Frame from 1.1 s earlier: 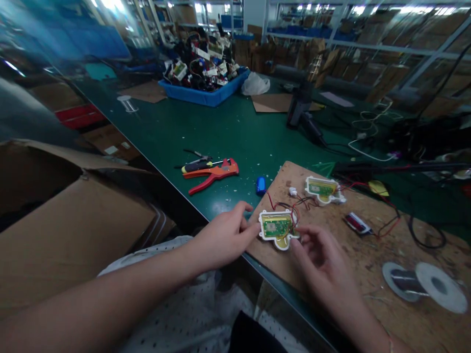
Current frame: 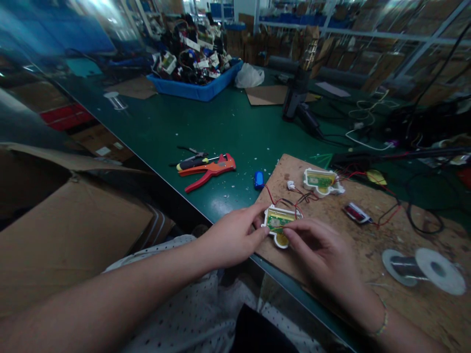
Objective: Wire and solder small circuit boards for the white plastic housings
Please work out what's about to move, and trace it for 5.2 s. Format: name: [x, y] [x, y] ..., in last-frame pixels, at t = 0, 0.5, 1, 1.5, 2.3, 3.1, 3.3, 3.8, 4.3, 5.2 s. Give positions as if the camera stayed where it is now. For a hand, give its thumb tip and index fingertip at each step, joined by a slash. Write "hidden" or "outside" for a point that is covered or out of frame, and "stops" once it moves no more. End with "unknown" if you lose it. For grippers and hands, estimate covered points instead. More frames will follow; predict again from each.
white plastic housing with green circuit board and wired battery: [281, 224] [286, 222] [288, 221] [287, 224] [287, 222] [286, 221] [286, 222] [286, 223] [293, 225] [293, 221]
left hand: [270, 229]/[275, 211] [282, 252]/[288, 222] [287, 263]/[296, 227] [277, 243]/[278, 212] [281, 236]/[287, 220] [283, 237]/[285, 218] [280, 237]/[285, 218] [281, 236]/[285, 218] [291, 238]/[304, 210] [290, 240]/[304, 215]
right hand: [288, 236]/[285, 231] [294, 233]/[290, 227] [292, 234]/[286, 226] [300, 225]/[295, 224] [284, 256]/[275, 246] [293, 243]/[283, 235] [291, 245]/[282, 236] [290, 237]/[285, 232] [303, 222]/[297, 222] [302, 226]/[295, 223]

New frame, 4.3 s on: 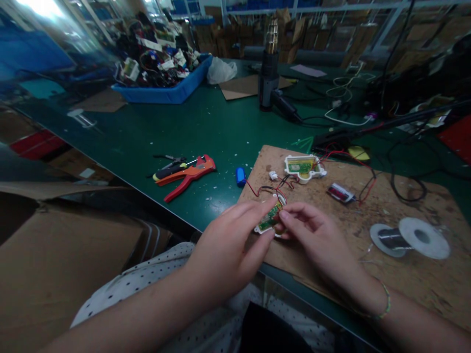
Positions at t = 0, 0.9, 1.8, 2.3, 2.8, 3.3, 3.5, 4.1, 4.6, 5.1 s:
white plastic housing with green circuit board and wired battery: [271, 218] [271, 214] [270, 210] [276, 209] [276, 208] [269, 214] [269, 216] [268, 215] [274, 207] [274, 208]
orange and red wire stripper: [190, 174] [190, 174] [190, 174] [190, 174] [190, 174] [192, 170] [195, 173] [208, 207] [245, 250] [244, 252]
left hand: [269, 232]/[279, 201] [269, 234]/[281, 206] [273, 245]/[282, 212] [271, 226]/[269, 231] [271, 228]/[266, 234] [189, 183]/[186, 169] [182, 196]/[178, 178] [209, 234]/[221, 223] [241, 285]/[254, 274] [242, 279]/[253, 275]
right hand: [281, 213]/[278, 214] [280, 218]/[276, 215] [280, 219]/[276, 218] [276, 231]/[269, 229] [275, 232]/[269, 233] [277, 225]/[276, 227] [278, 224]/[276, 226] [277, 226]/[275, 226] [276, 230]/[273, 227] [277, 232]/[272, 230]

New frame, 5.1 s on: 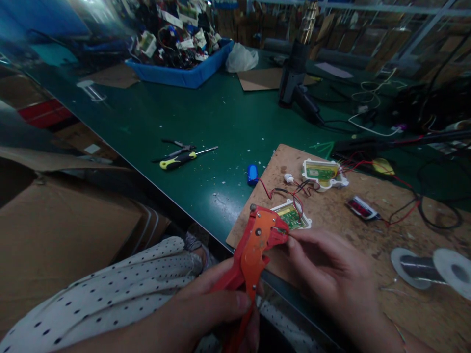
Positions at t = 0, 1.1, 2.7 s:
white plastic housing with green circuit board and wired battery: [291, 217] [290, 217] [284, 229]
orange and red wire stripper: [252, 260] [254, 261] [186, 179]
left hand: [253, 297]/[263, 291] [260, 300]/[263, 303] [201, 199]/[205, 187]
right hand: [294, 245]/[288, 241] [292, 247]/[288, 246] [309, 228]/[315, 203]

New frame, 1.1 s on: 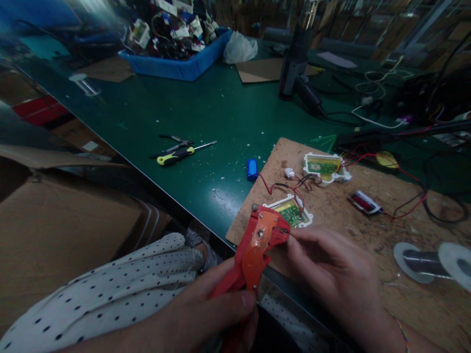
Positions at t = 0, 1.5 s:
white plastic housing with green circuit board and wired battery: [291, 213] [284, 224]
orange and red wire stripper: [254, 257] [182, 176]
left hand: [260, 297]/[263, 300] [199, 195]/[203, 183]
right hand: [293, 243]/[288, 242] [311, 223]/[316, 198]

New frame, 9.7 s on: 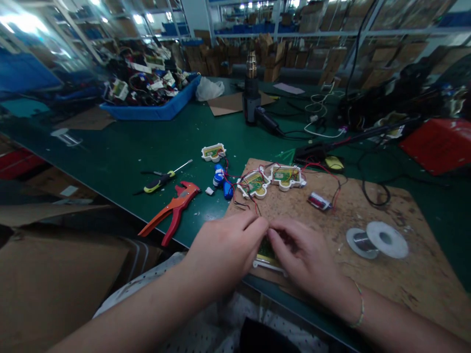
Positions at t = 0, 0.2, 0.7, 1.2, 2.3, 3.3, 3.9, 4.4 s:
left hand: [260, 234]/[263, 235] [256, 237]/[254, 239] [212, 215]/[210, 199] [259, 232]/[259, 234] [260, 232]/[257, 239] [262, 234]/[264, 238] [263, 249]/[269, 226] [265, 252]/[270, 227]
right hand: [271, 237]/[264, 235] [269, 240]/[265, 244] [270, 231]/[267, 238] [267, 237]/[263, 241] [263, 239]/[263, 242] [266, 239]/[265, 240] stops

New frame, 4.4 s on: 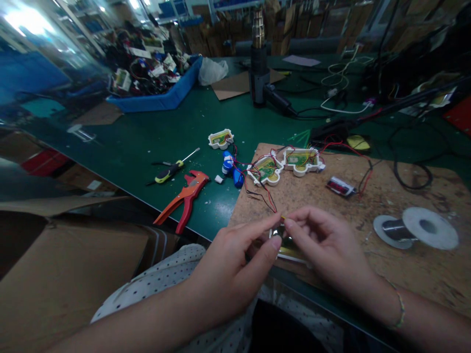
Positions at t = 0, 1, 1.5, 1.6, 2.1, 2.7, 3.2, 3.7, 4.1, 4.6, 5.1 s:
orange and red wire stripper: [186, 195] [173, 200] [256, 257] [256, 255] [249, 254] [248, 253] [246, 255] [247, 255] [249, 253] [210, 226] [174, 186]
white plastic housing with green circuit board and wired parts: [288, 245] [283, 245] [284, 246] [283, 245] [280, 247] [279, 247] [278, 247] [278, 247] [276, 247] [283, 242] [281, 244]
left hand: [282, 241]/[285, 214] [176, 222]/[187, 218] [252, 307]/[272, 271] [251, 302]/[272, 273] [249, 288]/[267, 278] [248, 287]/[263, 282] [250, 282]/[259, 284] [250, 287]/[259, 290] [253, 292]/[249, 305] [222, 246]/[235, 233] [180, 209]/[171, 197]
right hand: [286, 223]/[284, 229] [284, 225]/[284, 223] [286, 226]/[284, 222] [287, 227]/[284, 222] [286, 232]/[281, 225] [286, 234]/[280, 225] [286, 233]/[279, 227] [284, 234]/[279, 228] [281, 236]/[278, 234] [284, 218]/[287, 225] [266, 255]/[304, 191]

